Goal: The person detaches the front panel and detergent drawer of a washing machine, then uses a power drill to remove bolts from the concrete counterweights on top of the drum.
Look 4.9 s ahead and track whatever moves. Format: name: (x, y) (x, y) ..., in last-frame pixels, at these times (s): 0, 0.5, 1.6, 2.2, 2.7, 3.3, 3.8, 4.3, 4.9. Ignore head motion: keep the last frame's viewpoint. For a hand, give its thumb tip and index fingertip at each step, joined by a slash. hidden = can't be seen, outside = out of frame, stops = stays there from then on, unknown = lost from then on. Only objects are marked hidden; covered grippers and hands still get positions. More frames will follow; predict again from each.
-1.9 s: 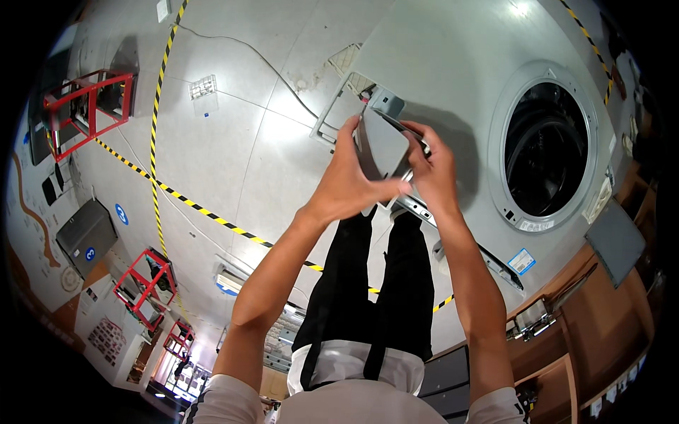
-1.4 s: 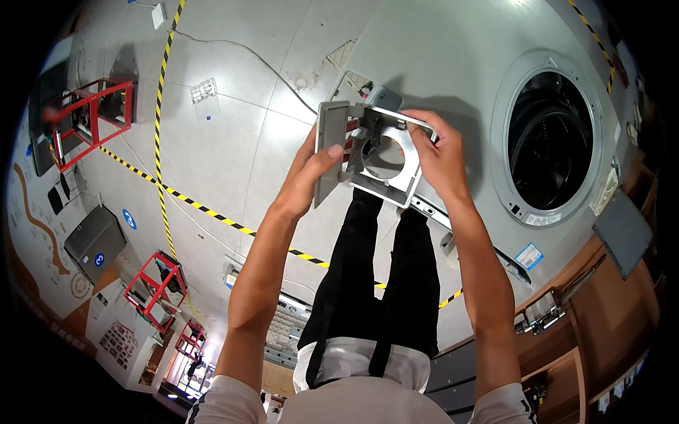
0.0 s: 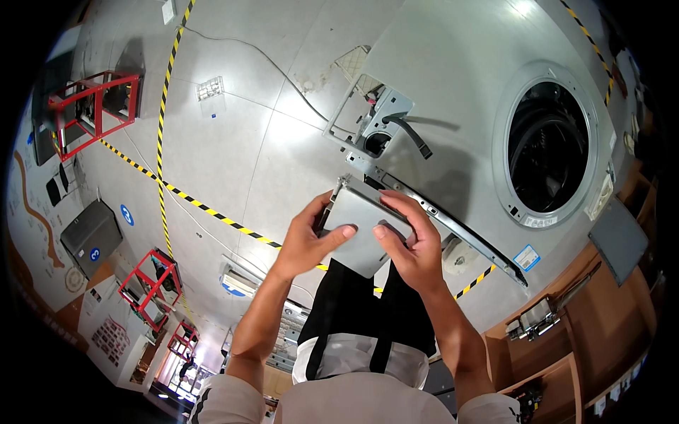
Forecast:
small gray hinged filter cover: (363, 226) (428, 228) (556, 216) (571, 226) (590, 242) hidden hidden (527, 375) (419, 406)
gray washing machine front panel with round opening: (486, 119) (486, 119) (524, 113) (523, 114) (533, 122) (491, 206) (480, 252) (379, 350) (410, 412)
left hand: (353, 229)/(343, 192) (341, 109)/(326, 95) (392, 22)/(356, 34) (412, 22)/(373, 36) (406, 26)/(359, 36) (360, 245)/(332, 194) (297, 350)/(291, 294) (227, 324)/(247, 310) (293, 354)/(306, 342)
right hand: (378, 230)/(385, 198) (471, 210)/(459, 195) (568, 186)/(577, 197) (578, 196)/(582, 203) (595, 207)/(602, 215) (591, 281)/(596, 266) (603, 243)/(617, 230) (540, 356)/(568, 351) (438, 402)/(450, 406)

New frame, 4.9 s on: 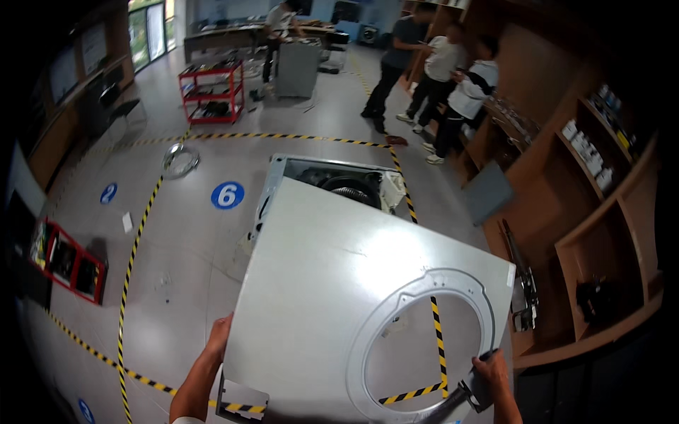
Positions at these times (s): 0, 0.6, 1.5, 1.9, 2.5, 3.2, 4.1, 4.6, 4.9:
small gray hinged filter cover: (476, 390) outside outside outside (380, 416) (373, 412) outside outside outside
gray washing machine front panel with round opening: (371, 307) (410, 403) (330, 400) (330, 400) (323, 396) (315, 397) (322, 391) stops
left hand: (233, 308)/(245, 317) (306, 347)/(304, 358) (260, 352)/(261, 355) (259, 366)/(263, 369) (255, 391)/(258, 394) (255, 391)/(254, 394) (263, 405)/(257, 407) (272, 403)/(266, 404) (270, 405)/(264, 408)
right hand: (475, 359)/(497, 353) outside outside outside (382, 403)/(394, 400) (375, 398)/(386, 395) (345, 413)/(338, 422) outside outside

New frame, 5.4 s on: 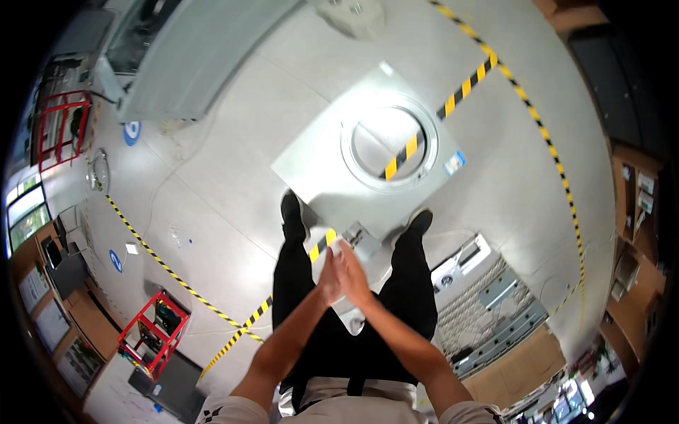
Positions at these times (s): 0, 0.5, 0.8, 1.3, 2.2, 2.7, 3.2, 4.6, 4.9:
left hand: (329, 249)/(347, 253) (227, 283)/(217, 249) (130, 286)/(154, 263) (120, 312)/(133, 308) (202, 295)/(207, 290) (84, 239)/(94, 248) (69, 192)/(73, 203) (75, 71)/(75, 81) (76, 64)/(75, 73)
right hand: (338, 267)/(343, 246) (230, 242)/(226, 248) (179, 267)/(169, 245) (342, 197)/(355, 195) (172, 118)/(186, 117) (143, 177)/(151, 181) (127, 148)/(133, 151) (97, 151)/(101, 154) (97, 133)/(102, 135)

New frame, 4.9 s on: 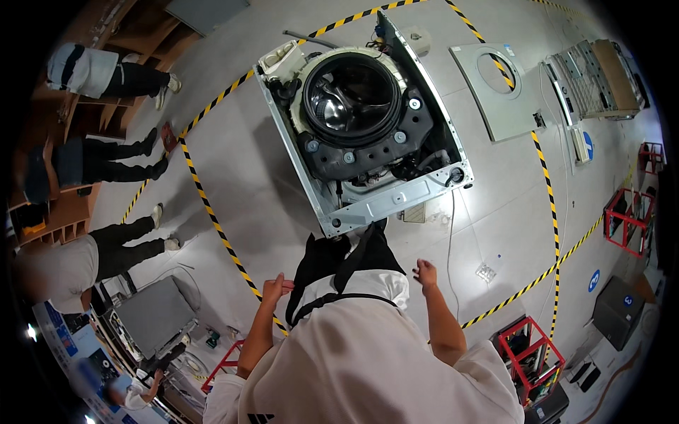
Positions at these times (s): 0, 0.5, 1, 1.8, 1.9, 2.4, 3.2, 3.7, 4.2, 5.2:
left hand: (282, 272)/(292, 282) (269, 228)/(277, 240) (265, 208)/(269, 220) (268, 216)/(266, 205) (277, 212)/(274, 195) (356, 249)/(374, 218) (314, 184)/(331, 208) (294, 210)/(291, 219) (274, 185)/(271, 187) (388, 285)/(376, 281)
right hand: (418, 260)/(417, 261) (398, 268)/(400, 270) (378, 267)/(380, 268) (373, 279)/(373, 279) (380, 272)/(380, 271) (374, 200)/(355, 180) (382, 235)/(380, 235) (361, 306)/(358, 307) (324, 314)/(325, 314) (334, 356)/(331, 352)

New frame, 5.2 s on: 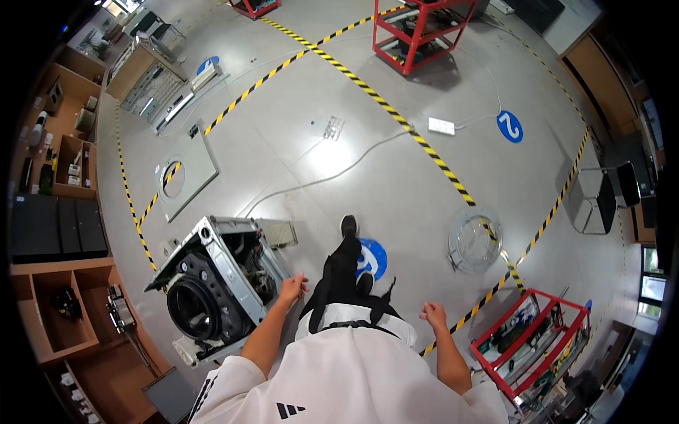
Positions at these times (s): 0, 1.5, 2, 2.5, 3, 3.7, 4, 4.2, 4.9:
teal cordless drill with long socket extension: hidden outside outside outside outside outside outside outside (364, 1)
left hand: (300, 275)/(306, 284) (341, 80)/(344, 87) (331, 85)/(336, 92) (352, 56)/(355, 65) (355, 61)/(358, 67) (351, 12)/(352, 19) outside/(357, 5) outside (329, 32)/(322, 33)
right hand: (426, 303)/(424, 305) (430, 5)/(432, 5) (407, 4)/(412, 1) (408, 3)/outside outside outside outside outside (374, 18)/(364, 18)

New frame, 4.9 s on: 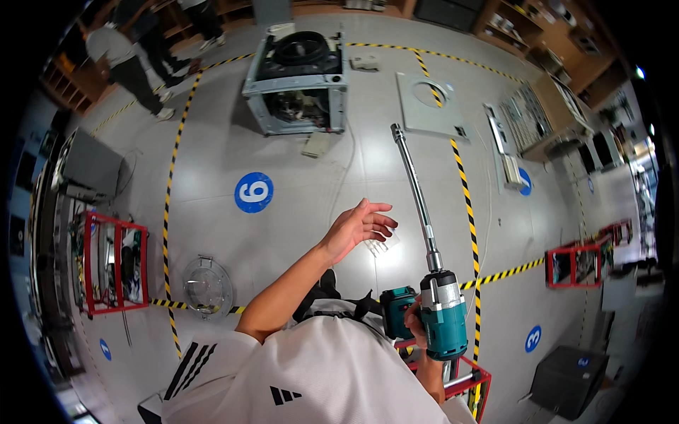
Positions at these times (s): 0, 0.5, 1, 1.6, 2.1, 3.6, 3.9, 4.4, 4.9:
teal cordless drill with long socket extension: (438, 316) (392, 231) (330, 142) (282, 100) (259, 77) (270, 55) (272, 59) (273, 44) (274, 42)
left hand: (366, 200)/(392, 211) (282, 142)/(306, 145) (245, 81)/(268, 85) (221, 61)/(231, 62) (245, 60)/(251, 59) (283, 82)/(286, 81) (285, 82)/(287, 82) (287, 84)/(288, 85) (278, 73)/(284, 84)
right hand: (410, 313)/(417, 302) (362, 241)/(366, 222) (313, 156)/(316, 151) (273, 111)/(275, 109) (256, 84)/(259, 84) (260, 60)/(262, 62) (256, 65)/(260, 66) (262, 49)/(266, 51) (263, 48)/(268, 52)

